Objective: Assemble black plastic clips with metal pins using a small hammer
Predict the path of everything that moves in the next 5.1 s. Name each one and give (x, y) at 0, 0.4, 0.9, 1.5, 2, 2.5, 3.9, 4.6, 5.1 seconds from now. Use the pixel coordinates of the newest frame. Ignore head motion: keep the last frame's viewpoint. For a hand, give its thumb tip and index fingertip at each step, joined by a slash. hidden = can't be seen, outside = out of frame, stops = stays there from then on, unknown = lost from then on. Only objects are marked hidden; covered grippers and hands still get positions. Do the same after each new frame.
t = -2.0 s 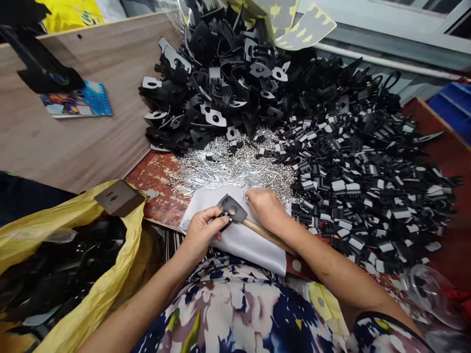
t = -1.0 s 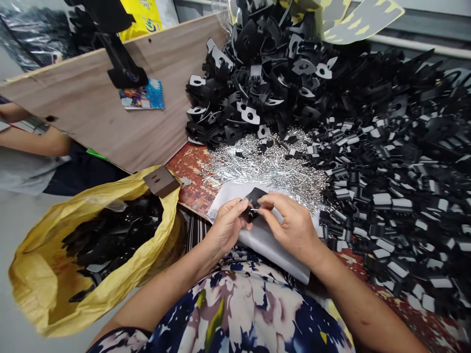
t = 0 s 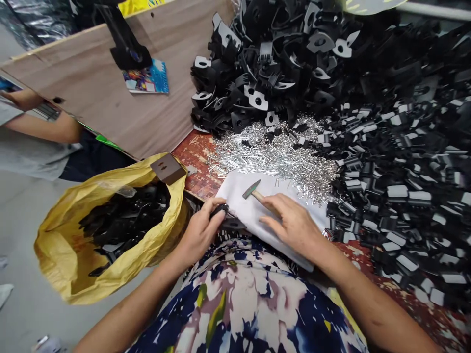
small wooden-handled hammer: (271, 206) (279, 212) (285, 216) (279, 216) stops
black plastic clip plate with hole: (219, 209) (233, 214) (234, 214) (246, 226) hidden hidden hidden hidden hidden
black plastic clip plate with hole: (256, 99) (256, 99) (256, 99) (256, 99) (256, 99) (256, 100) (262, 201) (245, 194) (260, 199)
left hand: (229, 213)/(229, 205) (235, 210)/(242, 214) (230, 209)/(239, 215) (235, 198)/(238, 201) (249, 196)/(249, 203) (247, 199)/(249, 206) (254, 200)/(257, 201) (236, 193)/(240, 194) (257, 205)/(255, 209)
right hand: (262, 216)/(263, 210) (292, 223)/(285, 209) (294, 233)/(284, 212) (257, 242)/(252, 226) (411, 118)/(395, 109) (260, 91)/(258, 87) (394, 139)/(385, 134) (294, 179)/(290, 177) (281, 187)/(274, 186)

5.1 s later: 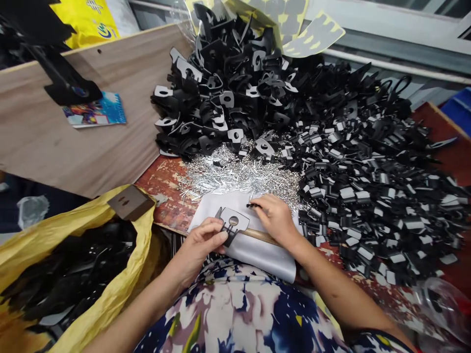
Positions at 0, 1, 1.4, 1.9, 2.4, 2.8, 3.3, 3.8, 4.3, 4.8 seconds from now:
black plastic clip plate with hole: (233, 224) (217, 212) (218, 213) (243, 219) (232, 217) (225, 209) (229, 207) (226, 212) (229, 218) (208, 234)
small black plastic hinge piece: (252, 205) (214, 221) (218, 222) (221, 222) (224, 223) (214, 219) (222, 221) (220, 221) (226, 227) hidden
thin metal pin: hidden (237, 185) (243, 188) (248, 239) hidden hidden hidden hidden hidden hidden
thin metal pin: hidden hidden hidden hidden hidden (251, 200) (223, 216) (225, 213) hidden hidden
left hand: (230, 233)/(229, 235) (216, 224)/(217, 226) (220, 225)/(220, 227) (247, 241)/(240, 246) (228, 222)/(220, 230) (209, 208)/(217, 218) (222, 206)/(227, 214) (220, 203)/(225, 214) (225, 207)/(227, 218) (214, 241)/(205, 230)
right hand: (253, 207)/(247, 206) (239, 191)/(233, 193) (246, 189)/(245, 192) (249, 246)/(254, 245) (257, 201)/(260, 207) (258, 200)/(250, 203) (232, 214)/(227, 218) (235, 213)/(223, 214) (230, 217)/(229, 224) (226, 234)/(224, 233)

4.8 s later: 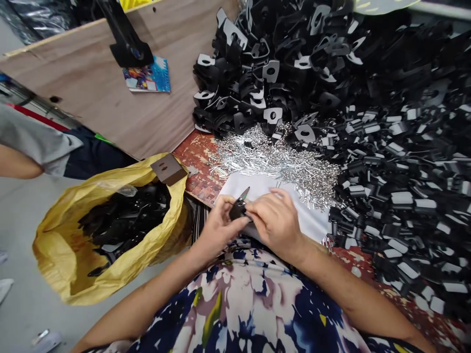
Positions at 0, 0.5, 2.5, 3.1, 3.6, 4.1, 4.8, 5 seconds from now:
small wooden-handled hammer: (244, 196) (276, 217) hidden (287, 219) stops
black plastic clip plate with hole: (305, 133) (305, 133) hidden hidden (258, 219) (253, 224) (261, 221) (271, 216)
small black plastic hinge piece: hidden hidden hidden hidden hidden (363, 191) (291, 205) (296, 209)
left hand: (245, 217)/(235, 206) (233, 212)/(241, 216) unknown
right hand: (255, 213)/(253, 212) (292, 231)/(283, 214) unknown

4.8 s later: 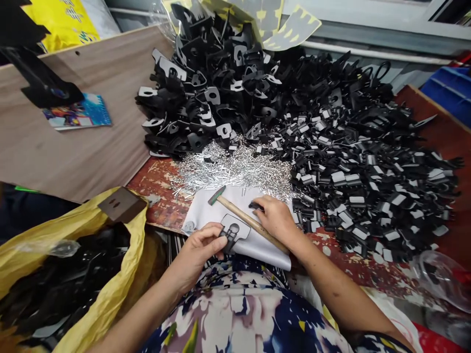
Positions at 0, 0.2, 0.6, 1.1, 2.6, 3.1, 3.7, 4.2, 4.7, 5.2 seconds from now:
black plastic clip plate with hole: (233, 230) (242, 223) (247, 218) (233, 212) (226, 215) (230, 221) (224, 221) (174, 203) (205, 221) (225, 218)
small black plastic hinge piece: (255, 206) (256, 208) (245, 225) (230, 223) (216, 225) (224, 228) (222, 229) (163, 214) (193, 230) (213, 229)
thin metal pin: hidden hidden hidden hidden (263, 172) (228, 217) hidden hidden hidden hidden
left hand: (229, 239)/(227, 244) (240, 234)/(240, 236) (247, 228)/(248, 231) (233, 228)/(232, 230) (216, 218)/(216, 223) (221, 209)/(226, 217) (222, 213)/(224, 224) (154, 200)/(156, 207) (187, 213)/(187, 222) (211, 210)/(215, 220)
right hand: (257, 210)/(251, 203) (260, 210)/(250, 208) (254, 224)/(241, 218) (273, 201)/(266, 201) (267, 177)/(262, 176) (234, 212)/(235, 218) (231, 209)/(230, 217) (258, 205)/(254, 208) (238, 193)/(244, 199) (248, 198)/(248, 193)

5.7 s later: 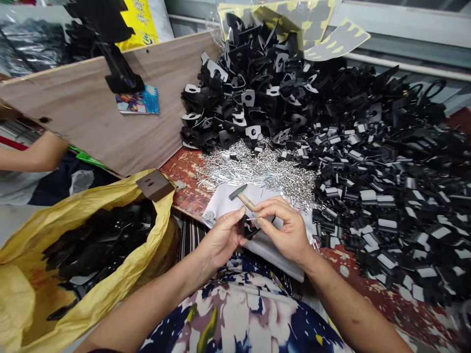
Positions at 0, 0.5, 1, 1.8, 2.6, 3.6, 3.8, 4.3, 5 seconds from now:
small wooden-handled hammer: (251, 206) (251, 206) (259, 216) (261, 223) (269, 232) stops
black plastic clip plate with hole: (252, 225) (242, 221) (207, 229) (220, 225) hidden hidden hidden hidden hidden
black plastic clip plate with hole: (253, 132) (253, 132) (253, 132) (253, 132) (253, 132) (237, 204) (228, 197) (266, 211) (256, 214)
small black plastic hinge piece: hidden hidden hidden hidden hidden hidden (341, 160) (274, 214) (261, 218)
left hand: (248, 208)/(250, 216) (245, 212)/(241, 221) (209, 228)/(213, 226) (215, 221)/(224, 228) (139, 214)/(148, 216) (244, 214)/(239, 218) (237, 205)/(229, 211) (279, 214)/(276, 218) (264, 218)/(262, 225)
right hand: (260, 217)/(260, 220) (251, 225)/(244, 232) (259, 224)/(263, 221) (275, 243)/(264, 221) (257, 176)/(255, 177) (345, 170)/(330, 162) (344, 161)/(337, 158) (281, 212)/(269, 207) (267, 218)/(255, 211)

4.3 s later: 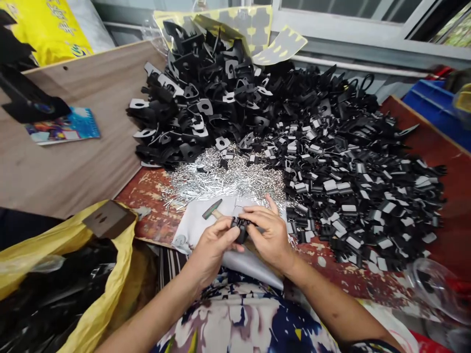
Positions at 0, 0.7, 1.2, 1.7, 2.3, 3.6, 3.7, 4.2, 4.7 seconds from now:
small wooden-handled hammer: (219, 215) (219, 215) (219, 215) (219, 215) (219, 215) (219, 215) (219, 215) (219, 215) (234, 231)
black plastic clip plate with hole: (241, 220) (232, 225) (218, 227) (223, 225) hidden (221, 225) (221, 226) (225, 219) (195, 245)
small black plastic hinge piece: (241, 227) (229, 234) (210, 234) (217, 233) hidden (209, 236) (210, 236) hidden hidden
thin metal pin: hidden hidden hidden (243, 208) (222, 223) hidden hidden hidden hidden
left hand: (244, 229)/(244, 232) (231, 235)/(232, 240) (212, 237)/(214, 240) (221, 233)/(219, 240) unknown
right hand: (249, 223)/(236, 221) (236, 233)/(223, 227) (247, 196)/(244, 196) (249, 205)/(247, 193) (239, 236)/(221, 223) (216, 226)/(215, 232) (215, 227)/(212, 232) (212, 235)/(208, 242) (249, 237)/(249, 235)

